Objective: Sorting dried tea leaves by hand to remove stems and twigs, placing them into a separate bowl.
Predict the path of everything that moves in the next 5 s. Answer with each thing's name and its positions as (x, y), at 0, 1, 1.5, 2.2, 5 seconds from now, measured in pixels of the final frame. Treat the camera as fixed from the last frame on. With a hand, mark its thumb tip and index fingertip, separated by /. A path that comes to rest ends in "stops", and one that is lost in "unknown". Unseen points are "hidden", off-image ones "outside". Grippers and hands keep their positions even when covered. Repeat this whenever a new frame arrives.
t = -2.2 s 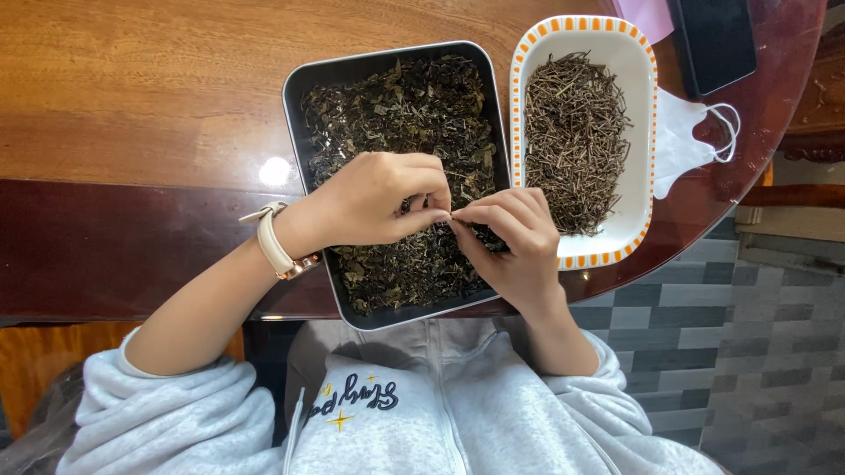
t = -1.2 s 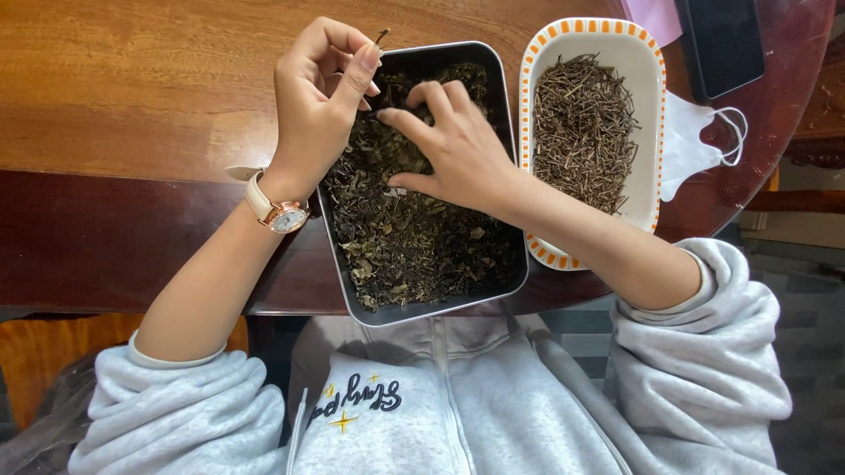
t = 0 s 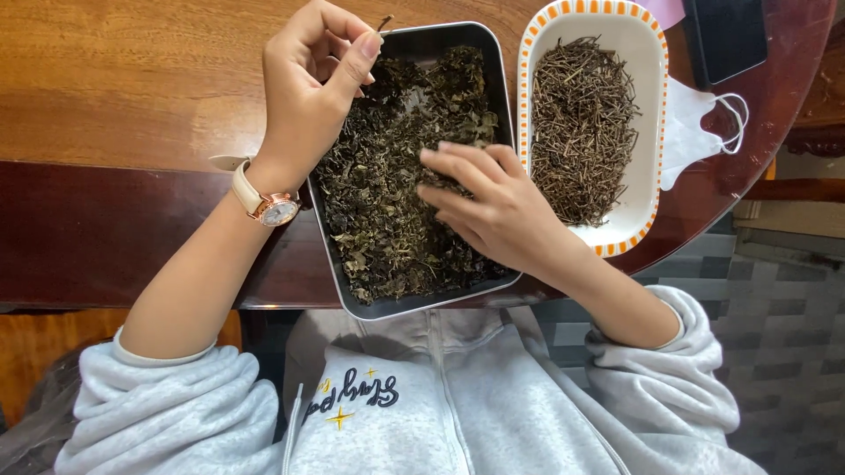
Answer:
thin brown tea stem: (383, 24) (395, 35) (398, 39) (400, 42) hidden
left hand: (378, 35)/(368, 51) (389, 43)/(373, 57) stops
right hand: (438, 212)/(419, 192) (433, 212)/(426, 214) (425, 221)/(429, 225) (450, 223)/(465, 220) unknown

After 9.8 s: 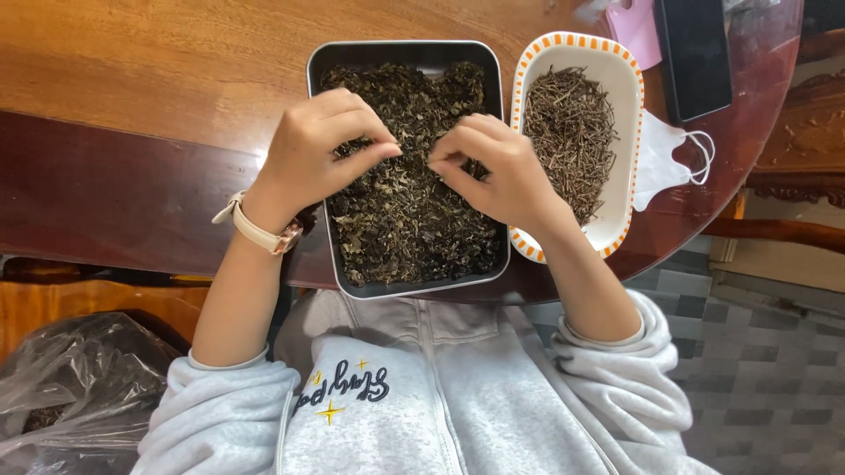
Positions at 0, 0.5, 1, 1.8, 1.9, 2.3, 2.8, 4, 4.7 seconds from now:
small tea stem: (399, 148) (412, 179) (414, 186) (455, 168) hidden hidden hidden hidden hidden
left hand: (402, 144)/(387, 146) (407, 172)/(404, 176) (413, 184)/(401, 185) (406, 173)/(404, 173) (401, 165)/(400, 164) (382, 151)/(379, 132) (412, 201)/(421, 184) (403, 173)/(393, 163) (391, 189)/(390, 186)
right hand: (434, 162)/(436, 163) (422, 180)/(424, 182) (423, 181)/(422, 181) (470, 164)/(467, 166) (525, 153)/(520, 155) (576, 178)/(581, 161) (490, 222)/(486, 201) (412, 192)/(415, 203) (411, 210)/(416, 213)

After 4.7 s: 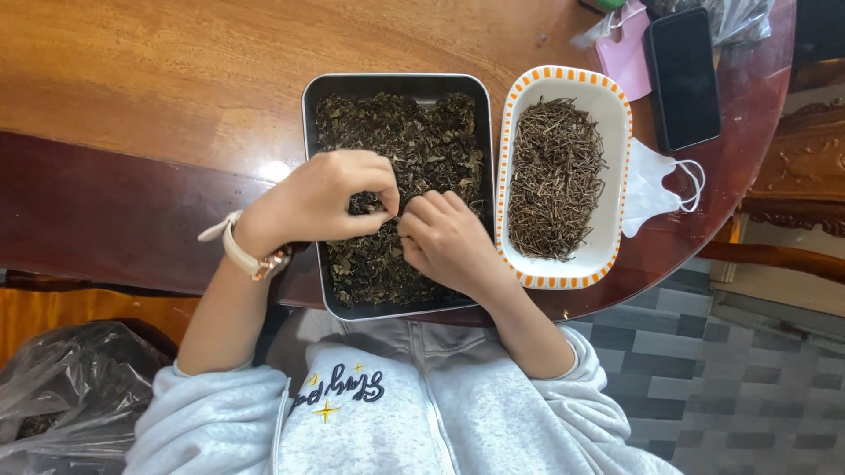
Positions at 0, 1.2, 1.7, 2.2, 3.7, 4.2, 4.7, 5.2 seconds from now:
small tea stem: (397, 218) (407, 230) (411, 234) (465, 204) hidden hidden hidden hidden
left hand: (385, 214)/(384, 211) (406, 222)/(400, 226) (411, 227)/(402, 229) (392, 200)/(394, 206) (390, 235)/(378, 230) (405, 245)/(392, 241) (370, 183)/(367, 159) (371, 215)/(374, 199)
right hand: (405, 233)/(410, 236) (436, 208)/(430, 194) (418, 233)/(416, 237) (469, 208)/(464, 212) (429, 224)/(435, 219) (405, 249)/(410, 254) (514, 193)/(521, 230) (458, 213)/(479, 243)

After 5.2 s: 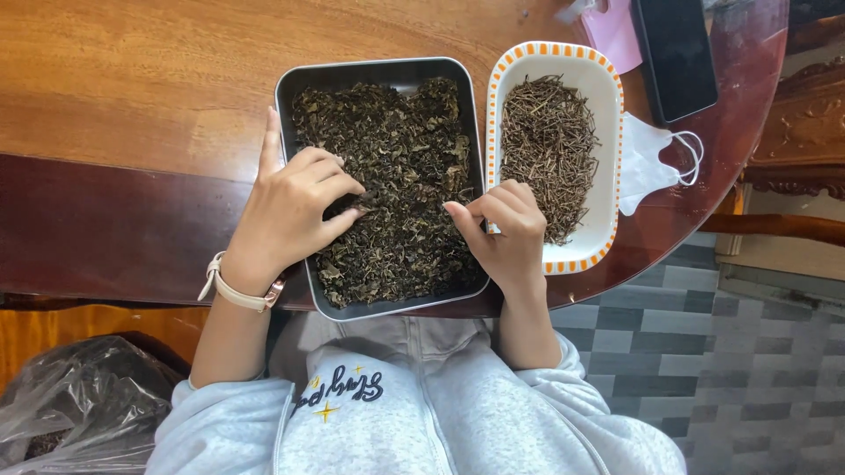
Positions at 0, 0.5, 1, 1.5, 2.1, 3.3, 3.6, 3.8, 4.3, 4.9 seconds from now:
left hand: (360, 207)/(361, 189) (349, 174)/(351, 155) (350, 169)/(352, 155) (353, 171)/(351, 155) (338, 155)/(338, 151) (320, 138)/(317, 135) (356, 233)/(343, 235) (346, 251)/(338, 245) (396, 262)/(384, 261) (404, 260)/(401, 262)
right hand: (448, 198)/(473, 227) (423, 244)/(427, 233) (378, 200)/(385, 198) (396, 179)/(396, 183) (391, 202)/(388, 212) (409, 196)/(417, 187) (436, 216)/(442, 199) (439, 230)/(439, 219) (414, 266)/(414, 250) (413, 257)/(414, 263)

